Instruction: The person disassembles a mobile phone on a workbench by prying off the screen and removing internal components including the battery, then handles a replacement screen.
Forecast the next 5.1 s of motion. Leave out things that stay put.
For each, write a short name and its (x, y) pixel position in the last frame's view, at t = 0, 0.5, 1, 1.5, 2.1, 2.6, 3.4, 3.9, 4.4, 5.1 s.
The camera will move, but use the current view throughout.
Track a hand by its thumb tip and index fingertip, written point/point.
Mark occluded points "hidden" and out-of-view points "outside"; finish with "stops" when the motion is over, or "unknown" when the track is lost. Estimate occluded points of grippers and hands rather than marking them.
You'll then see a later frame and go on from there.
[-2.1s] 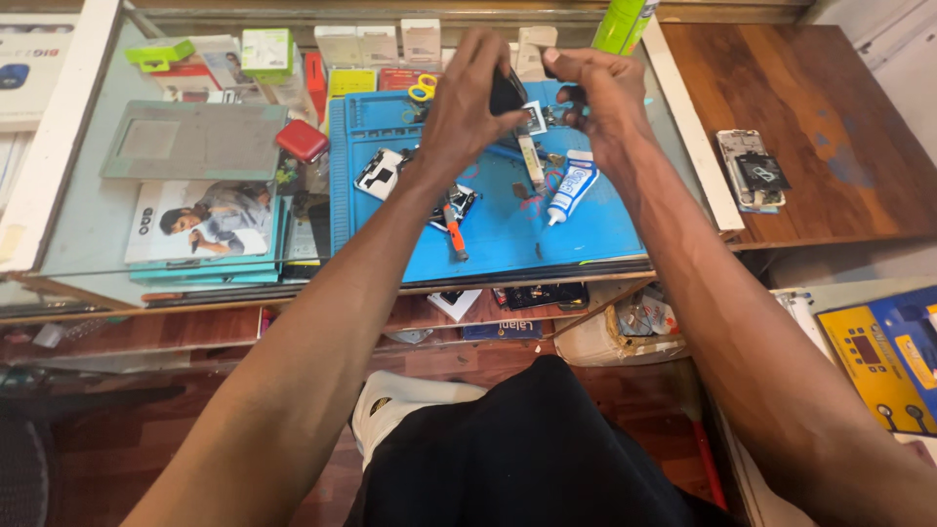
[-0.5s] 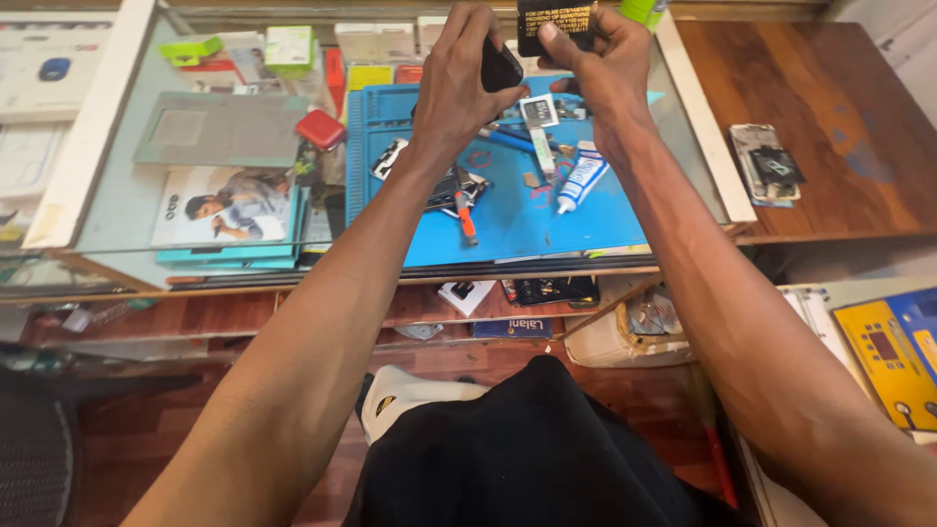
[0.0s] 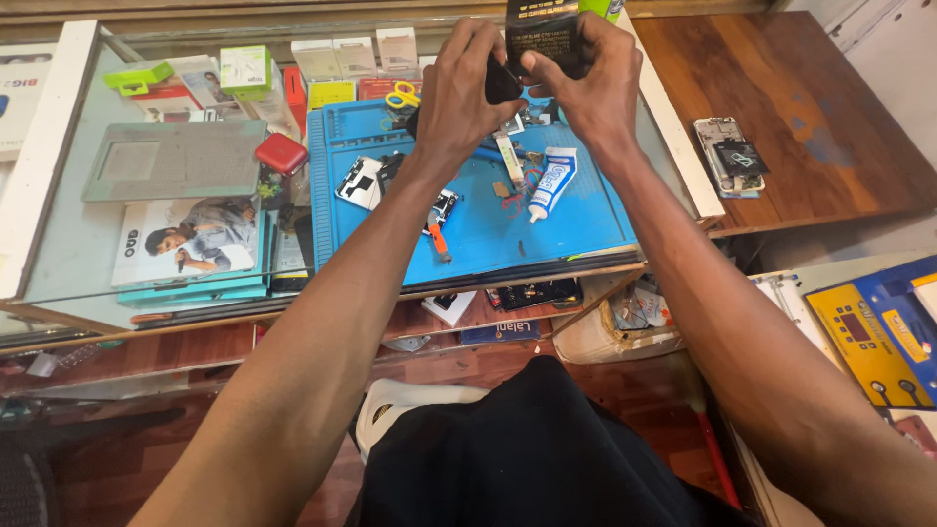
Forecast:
phone body with metal midframe: (501, 82) (508, 88) (505, 84) (499, 79) (497, 79) (499, 80) (504, 81) (498, 78) (472, 119) (457, 115)
black phone screen panel: (502, 83) (509, 90) (507, 85) (500, 81) (499, 81) (500, 82) (505, 82) (500, 80) (472, 125) (458, 121)
black Super X card with gold lettering: (543, 26) (545, 22) (572, 16) (596, 25) (598, 32) (584, 32) (582, 35) (576, 16) (581, 41) (577, 38)
left hand: (521, 101)/(497, 58) (528, 95)/(506, 67) (524, 99)/(504, 67) (524, 92)/(502, 53) (521, 91)/(499, 71) (525, 88)/(505, 75) (531, 86)/(510, 73) (527, 90)/(506, 75) (499, 62)/(479, 70) (483, 68)/(469, 74)
right hand: (527, 57)/(544, 41) (534, 85)/(568, 55) (535, 81)/(553, 51) (531, 81)/(543, 63) (531, 83)/(568, 57) (526, 83)/(545, 70) (532, 81)/(551, 64) (531, 81)/(547, 59) (510, 82)/(534, 62) (497, 80)/(524, 63)

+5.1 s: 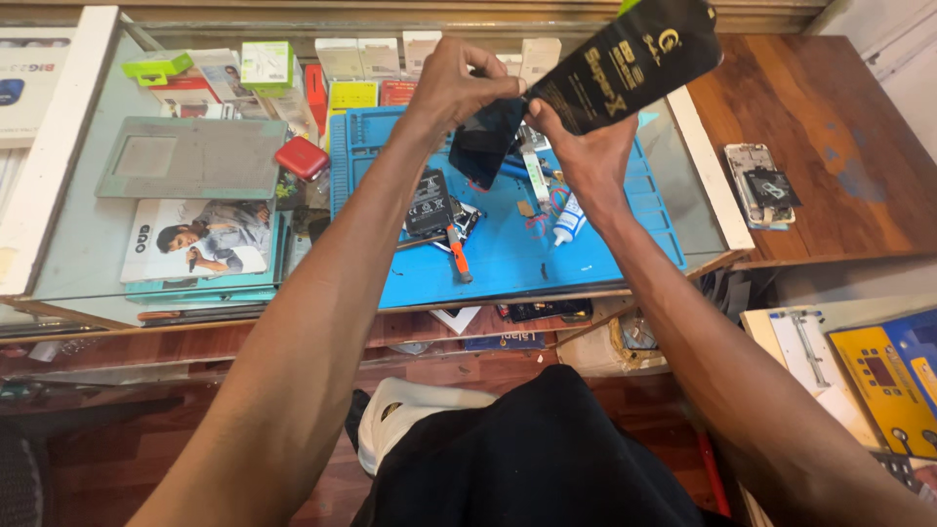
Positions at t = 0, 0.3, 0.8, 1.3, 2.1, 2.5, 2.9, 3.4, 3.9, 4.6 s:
black Super X card with gold lettering: (624, 67) (617, 65) (614, 73) (626, 72) (596, 85) (624, 62) (605, 80) (596, 69) (623, 78) (603, 68)
right hand: (534, 106)/(563, 88) (529, 105)/(557, 90) (528, 107)/(560, 90) (538, 111)/(576, 96) (533, 104)/(563, 84) (536, 102)/(555, 86) (531, 114)/(565, 91) (527, 97)/(552, 79) (538, 108)/(582, 93) (526, 113)/(551, 97)

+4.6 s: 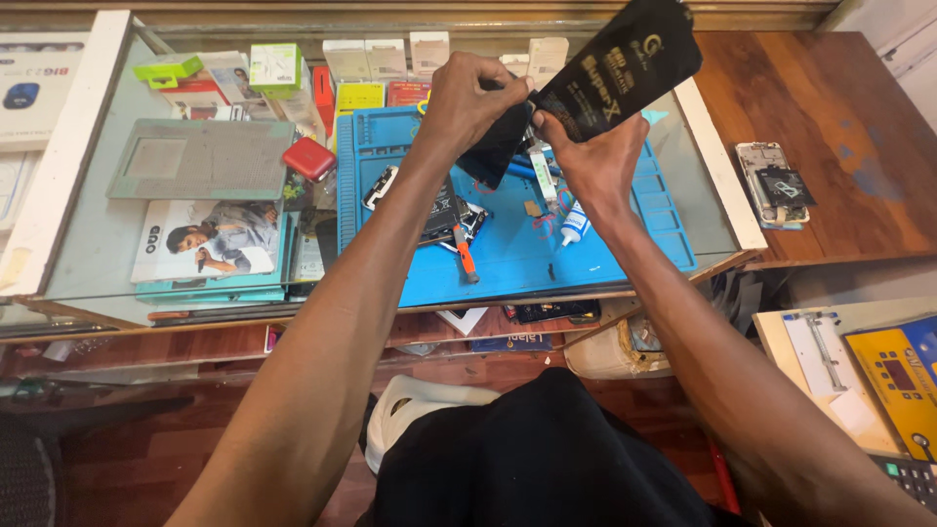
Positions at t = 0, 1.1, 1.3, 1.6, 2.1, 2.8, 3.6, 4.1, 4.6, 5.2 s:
black Super X card with gold lettering: (616, 69) (599, 65) (616, 71) (587, 79) (589, 84) (577, 141) (564, 130) (555, 117) (566, 119) (567, 140)
left hand: (528, 85)/(510, 91) (533, 89)/(517, 96) (532, 87)/(517, 93) (527, 89)/(510, 92) (530, 86)/(508, 88) (520, 78)/(478, 108) (517, 83)/(475, 110) (511, 84)/(471, 105) (513, 92)/(470, 114) (519, 97)/(468, 122)
right hand: (537, 113)/(563, 98) (535, 129)/(554, 106) (539, 129)/(556, 108) (532, 136)/(555, 110) (523, 141)/(553, 117) (531, 179)/(551, 160) (512, 173)/(531, 154) (511, 173)/(535, 155) (519, 173)/(544, 137) (527, 184)/(540, 154)

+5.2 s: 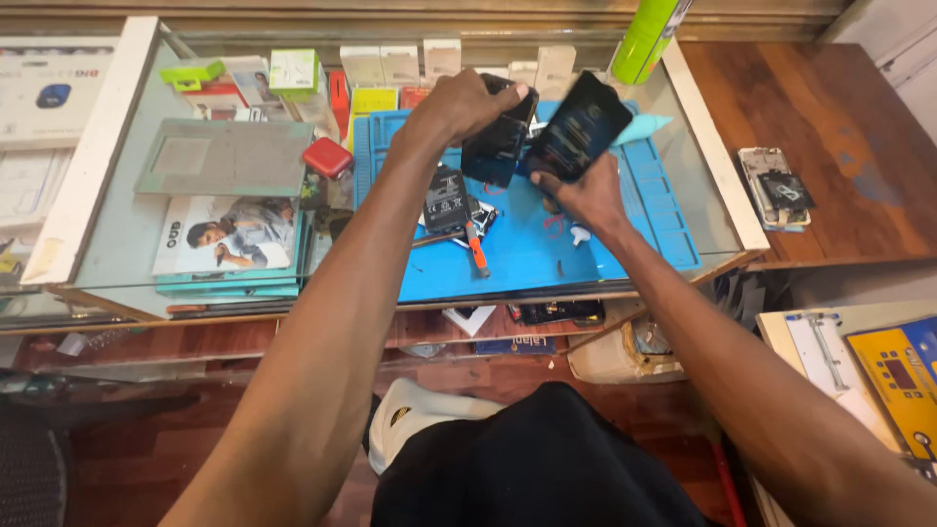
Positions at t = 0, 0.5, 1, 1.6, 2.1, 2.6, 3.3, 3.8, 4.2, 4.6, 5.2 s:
phone body with metal midframe: (499, 130) (495, 118) (490, 114) (477, 80) (476, 77) (508, 77) (490, 97) (498, 106) (493, 110) (490, 111) (500, 106)
black phone screen panel: (496, 141) (491, 138) (486, 148) (492, 104) (488, 104) (524, 83) (520, 103) (526, 105) (513, 127) (506, 129) (520, 124)
black Super X card with gold lettering: (575, 129) (555, 129) (543, 138) (589, 163) (607, 149) stops
left hand: (529, 90)/(479, 116) (516, 88)/(485, 115) (490, 127)/(477, 132) (479, 88)/(486, 101) (472, 93)/(488, 86) (391, 64)/(419, 55) (467, 66)/(482, 28) (507, 52)/(471, 68) (491, 71)/(471, 79) (485, 76)/(462, 74) (491, 110)/(493, 99)
right hand: (537, 173)/(549, 144) (515, 175)/(531, 156) (521, 191)/(532, 174) (562, 155)/(604, 101) (522, 64)/(484, 84) (520, 70)/(525, 39) (521, 94)/(492, 82) (529, 119)/(499, 92) (506, 136)/(492, 97) (500, 132)/(486, 99) (515, 116)/(494, 102)

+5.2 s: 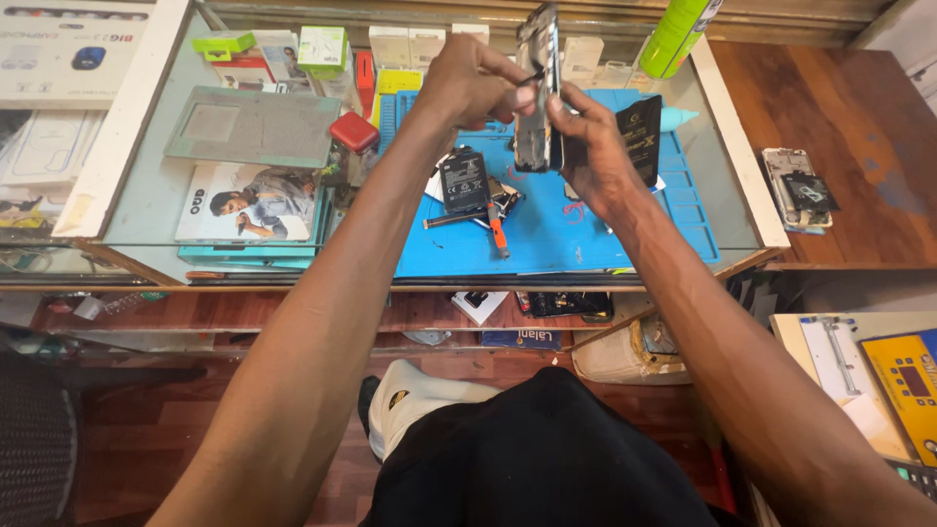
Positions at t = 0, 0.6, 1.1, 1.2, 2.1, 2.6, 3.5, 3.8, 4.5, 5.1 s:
phone body with metal midframe: (537, 91) (535, 109) (521, 85) (518, 83) (489, 84) (487, 84) (496, 93) (495, 92) (488, 69) (486, 74)
black phone screen panel: (555, 110) (553, 118) (528, 85) (527, 83) (503, 79) (501, 78) (510, 86) (510, 88) (508, 62) (506, 67)
left hand: (526, 96)/(528, 85) (473, 81)/(496, 66) (509, 24)/(522, 23) (497, 22)/(513, 21) (452, 15)/(513, 22) (449, 16)/(512, 24) (459, 19)/(519, 34) (461, 19)/(521, 35) outside/(519, 10) outside/(511, 18)
right hand: (552, 100)/(530, 87) (546, 123)/(540, 97) (521, 108)/(534, 51) (512, 110)/(532, 46) (495, 112)/(526, 66) (494, 112)/(525, 69) (495, 121)/(534, 80) (499, 125)/(538, 88) (495, 104)/(537, 68) (491, 109)/(535, 73)

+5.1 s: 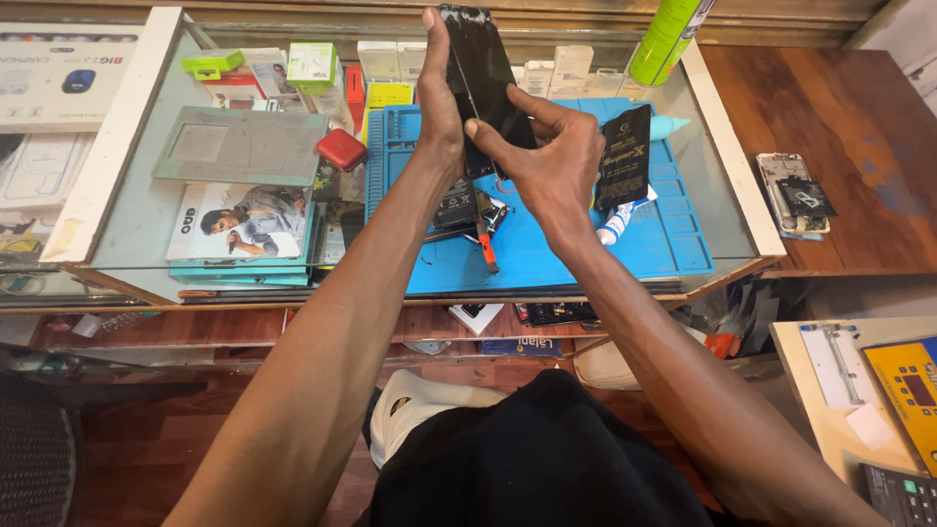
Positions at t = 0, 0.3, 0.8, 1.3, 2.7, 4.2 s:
phone body with metal midframe: (468, 94) (463, 94) (448, 85) (458, 119) (445, 127) (443, 149)
black phone screen panel: (488, 86) (485, 88) (498, 94) (514, 89) (522, 120) (524, 120)
left hand: (425, 16)/(493, 36) (419, 21)/(483, 38) (391, 10)/(467, 23) (412, 52)/(471, 76) (434, 54)/(461, 88) (383, 95)/(452, 92)
right hand: (473, 131)/(518, 92) (473, 130)/(519, 92) (478, 140)/(522, 98) (509, 126)/(524, 102) (551, 108)/(513, 116) (547, 135)/(535, 113)

